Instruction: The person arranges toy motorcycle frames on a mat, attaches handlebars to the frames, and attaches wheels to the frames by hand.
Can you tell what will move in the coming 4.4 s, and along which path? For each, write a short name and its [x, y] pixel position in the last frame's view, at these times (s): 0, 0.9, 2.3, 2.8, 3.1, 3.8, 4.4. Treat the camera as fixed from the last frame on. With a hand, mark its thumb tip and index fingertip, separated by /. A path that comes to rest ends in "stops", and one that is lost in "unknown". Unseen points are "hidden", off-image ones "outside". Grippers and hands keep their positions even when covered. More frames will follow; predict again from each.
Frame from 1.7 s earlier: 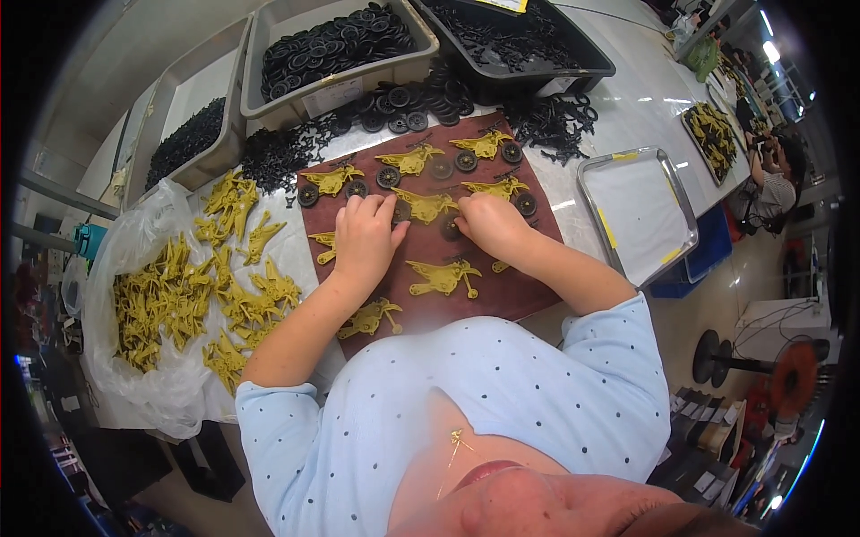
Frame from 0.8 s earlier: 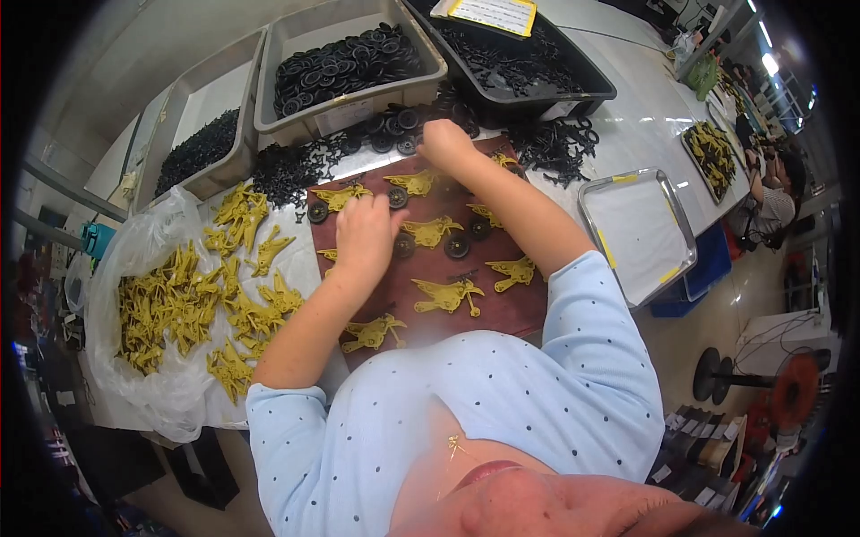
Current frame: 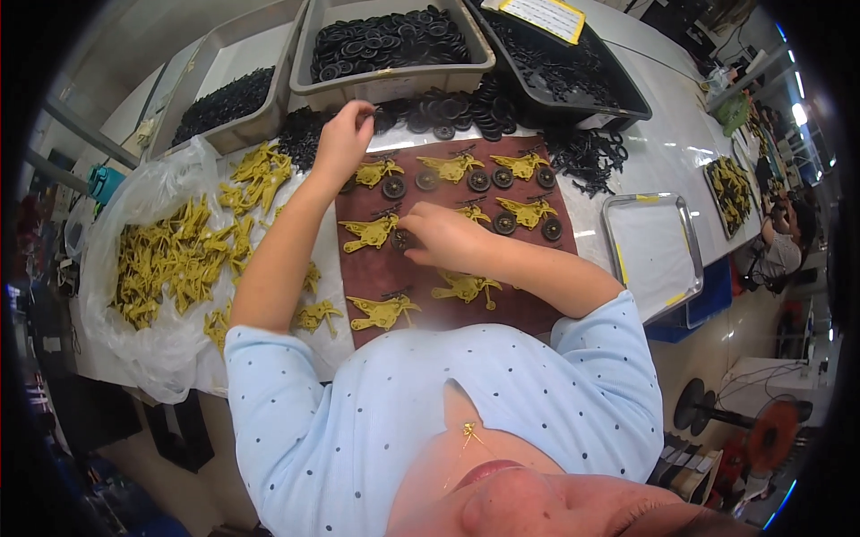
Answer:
black toy wheel: [365, 117] [344, 249] stops
black toy wheel: hidden hidden hidden hidden [395, 96] [338, 319] [355, 319]
black toy wheel: hidden hidden hidden [433, 110] [448, 155] [420, 315] [415, 311]
left hand: [368, 116]/[367, 110] [342, 249]/[336, 235] [370, 155]/[370, 143] [404, 111]/[405, 111] [393, 93]/[390, 85] [348, 324]/[339, 298] [360, 327]/[349, 306]
right hand: [414, 254]/[403, 226] [409, 257]/[412, 244] [445, 114]/[444, 94] [439, 124]/[440, 97] [446, 176]/[444, 143] [432, 330]/[415, 302] [425, 336]/[408, 321]

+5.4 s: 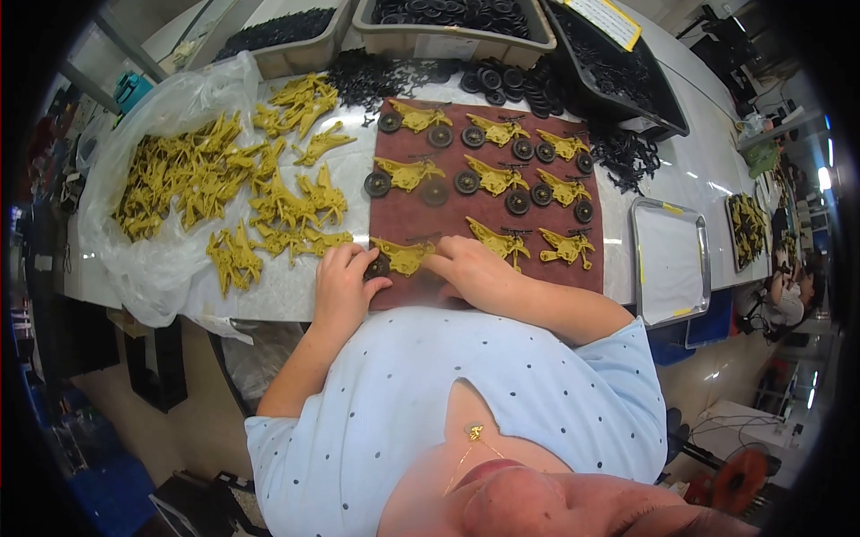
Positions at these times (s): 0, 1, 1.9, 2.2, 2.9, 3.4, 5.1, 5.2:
black toy wheel: hidden hidden [443, 238] [462, 242] [464, 254] [461, 250] hidden hidden
black toy wheel: hidden [489, 83] [534, 241] [531, 275] [510, 273] [512, 273] hidden hidden
left hand: [385, 286]/[375, 254] [396, 219]/[394, 213] [438, 219]/[445, 213] [458, 254]/[474, 240] [455, 269]/[476, 237] [454, 264]/[460, 235] [539, 254]/[551, 244] [537, 253]/[550, 245]
right hand: [446, 295]/[433, 269] [489, 97]/[485, 74] [521, 261]/[540, 222] [515, 293]/[533, 261] [498, 291]/[511, 260] [502, 289]/[515, 258] [586, 266]/[584, 260] [586, 267]/[584, 261]

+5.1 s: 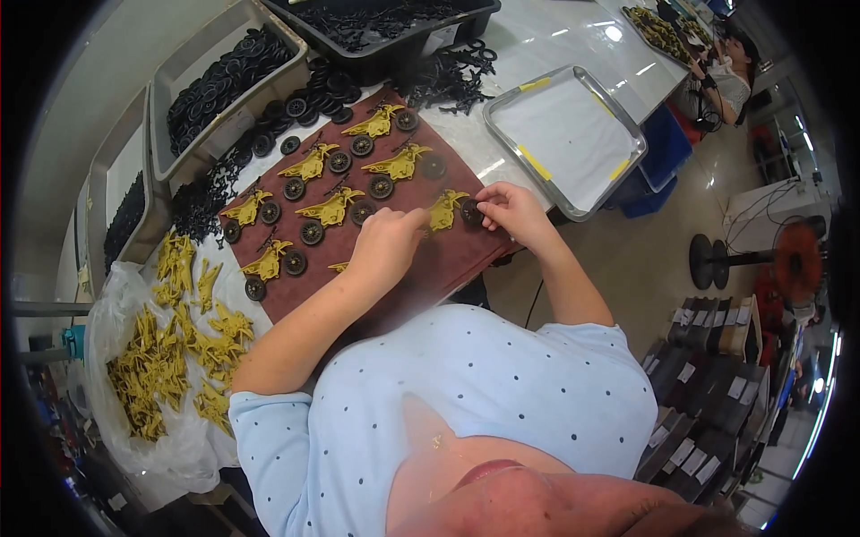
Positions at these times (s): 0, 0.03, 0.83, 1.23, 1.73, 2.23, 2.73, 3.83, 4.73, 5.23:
handful of small black plastic parts: hidden hidden hidden hidden hidden hidden hidden [174, 190] [321, 217] [405, 254]
left hand: [419, 236]/[424, 219] [419, 236]/[424, 220] [417, 256]/[416, 225] [419, 256]/[414, 235] [421, 255]/[414, 237] [241, 196]/[234, 186] [205, 193]/[194, 189] [154, 191]/[165, 191] [309, 183]/[333, 203] [401, 208]/[425, 241]
right hand: [481, 207]/[478, 201] [482, 208]/[479, 201] [479, 210]/[479, 201] [479, 211]/[479, 201] [477, 209]/[478, 198] [467, 221]/[470, 197] [459, 221]/[464, 197] [436, 509]/outside [427, 232]/[415, 214] [422, 247]/[414, 226]

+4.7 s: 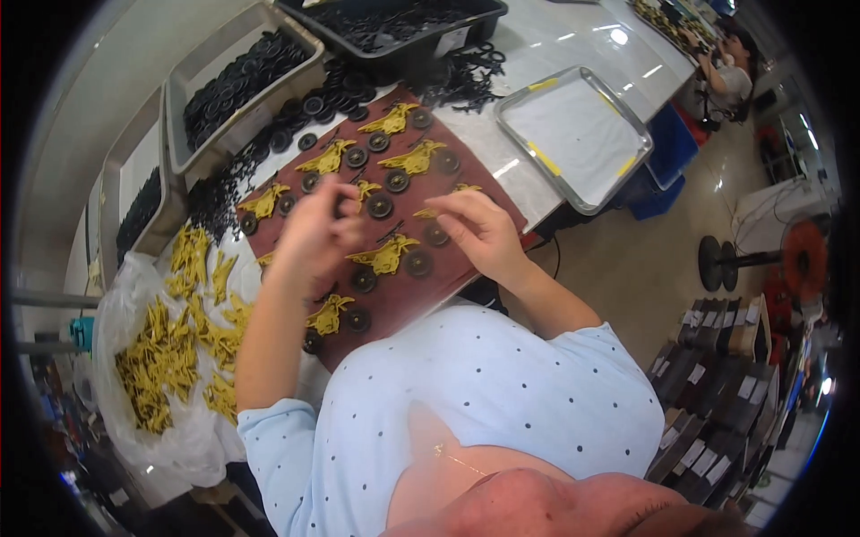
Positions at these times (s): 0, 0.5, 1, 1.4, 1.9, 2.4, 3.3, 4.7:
handful of small black plastic parts: [337, 208] [419, 244] [427, 241] [429, 240] hidden hidden hidden [398, 251]
left hand: [325, 175]/[348, 195] [416, 199]/[439, 231] [428, 206]/[442, 221] [433, 203]/[444, 218] [450, 216]/[452, 228] [449, 212]/[451, 206] [440, 222]/[445, 217] [401, 213]/[418, 235]
right hand: [442, 221]/[430, 203] [436, 237]/[429, 216] [448, 223]/[442, 210] [458, 214]/[451, 201] [465, 227]/[457, 211] [470, 218]/[465, 212] [467, 229]/[470, 227] [410, 254]/[409, 226]

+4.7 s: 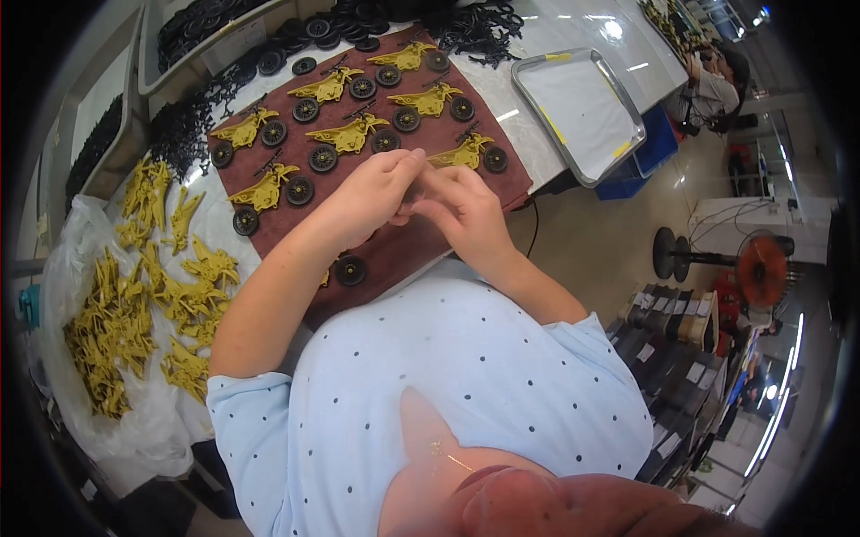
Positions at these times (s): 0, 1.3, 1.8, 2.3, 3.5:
handful of small black plastic parts: [410, 196] hidden hidden hidden [273, 240]
left hand: [419, 154]/[433, 181] [377, 192]/[372, 179] [384, 201]/[377, 189] [389, 197]/[380, 188] [278, 200]/[291, 221]
right hand: [423, 201]/[425, 171] [423, 232]/[422, 220] [402, 229]/[409, 228] [403, 227]/[413, 219] [335, 250]/[326, 233]

